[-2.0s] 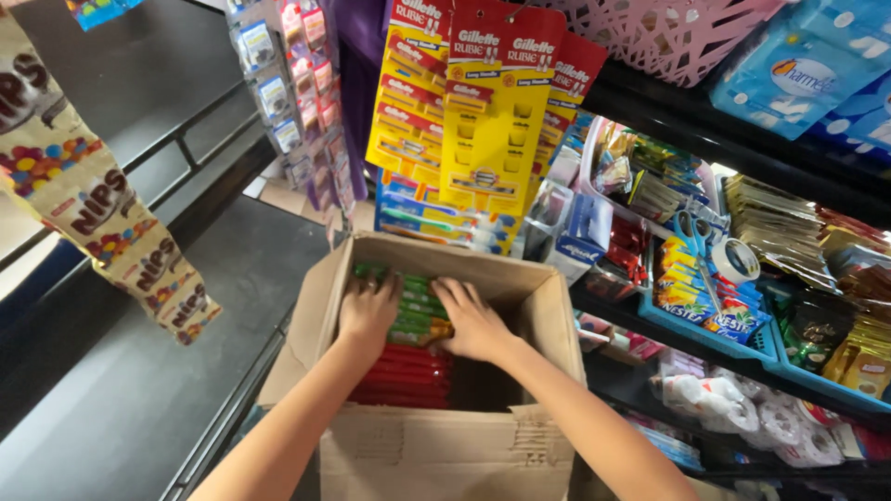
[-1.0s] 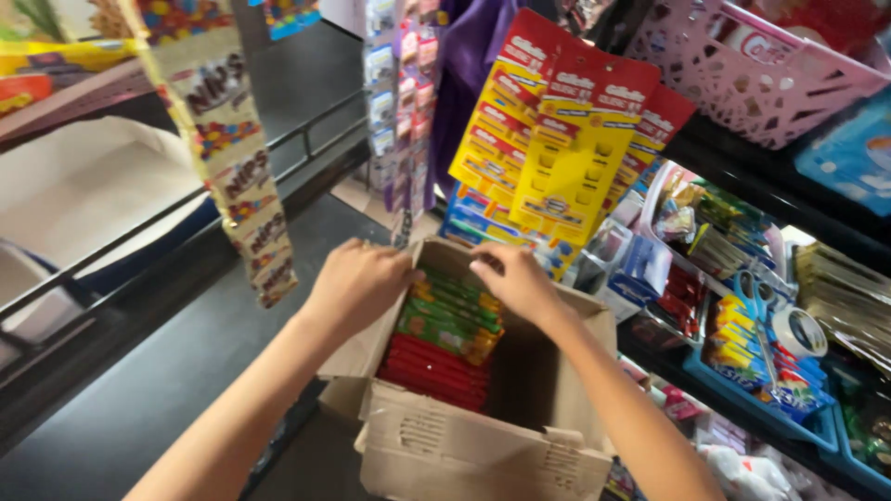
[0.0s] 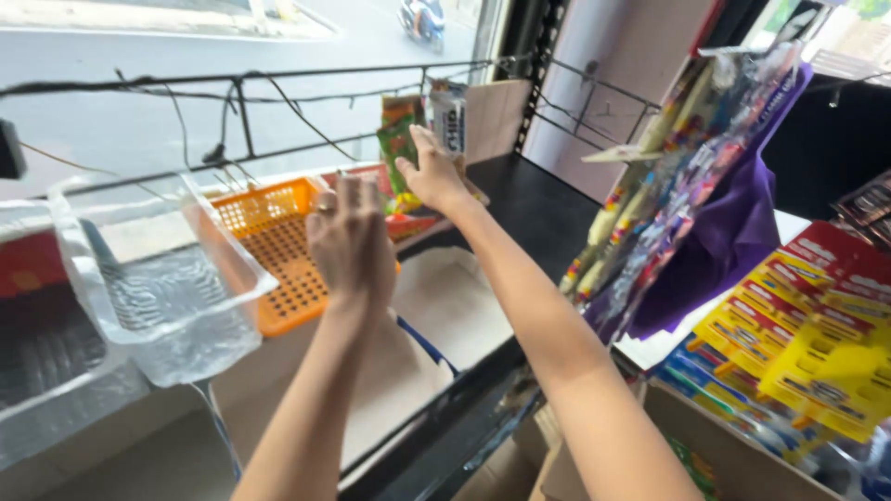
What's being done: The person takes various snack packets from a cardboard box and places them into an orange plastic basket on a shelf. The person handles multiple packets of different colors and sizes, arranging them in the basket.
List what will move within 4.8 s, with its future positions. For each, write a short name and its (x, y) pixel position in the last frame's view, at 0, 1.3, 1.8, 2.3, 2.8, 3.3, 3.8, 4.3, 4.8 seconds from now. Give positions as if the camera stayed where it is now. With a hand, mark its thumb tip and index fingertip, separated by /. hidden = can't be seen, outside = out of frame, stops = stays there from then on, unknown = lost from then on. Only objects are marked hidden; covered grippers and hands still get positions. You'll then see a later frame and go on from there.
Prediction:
green and orange snack packet: (400, 146) (489, 291) (676, 457) outside outside (722, 499) (648, 500) (647, 495) outside
green and orange snack packet: hidden hidden (648, 432) (732, 486) outside outside outside outside outside
left hand: (367, 215)/(369, 191) (484, 270)/(495, 252) (683, 439)/(681, 402) outside/(744, 479) (701, 487)/(690, 468) (697, 497)/(673, 475) (618, 486)/(632, 486) (623, 475)/(638, 480) (621, 468)/(631, 468)
right hand: (398, 160)/(413, 124) (528, 374)/(565, 342) (700, 467)/(698, 430) outside/(725, 489) outside/(730, 496) (736, 498)/(727, 478) outside outside/(651, 491) outside/(647, 491)

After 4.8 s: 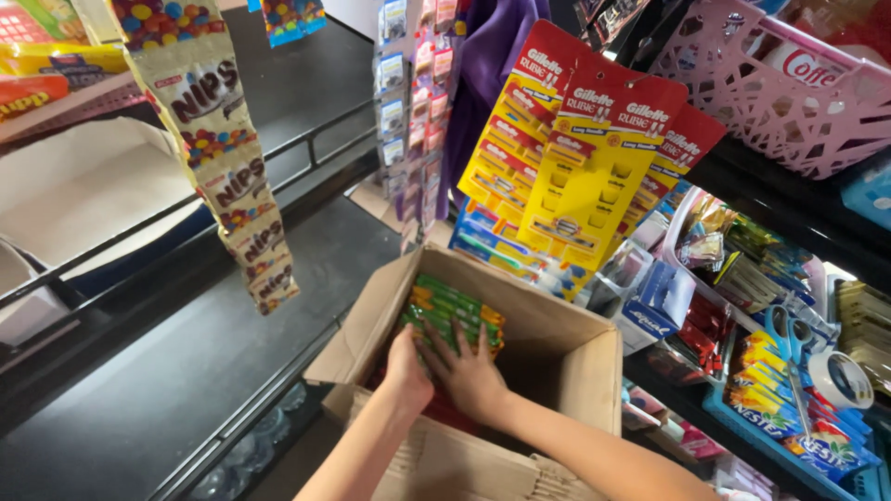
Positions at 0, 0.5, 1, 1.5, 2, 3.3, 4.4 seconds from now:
green and orange snack packet: (429, 359) (439, 376) (435, 376) (435, 376) hidden hidden hidden
left hand: (407, 325)/(425, 322) (415, 336)/(433, 332) (365, 306)/(373, 287) outside outside outside outside
right hand: (446, 376)/(419, 339) (463, 400)/(450, 326) (448, 325)/(443, 297) (45, 300)/outside outside outside outside

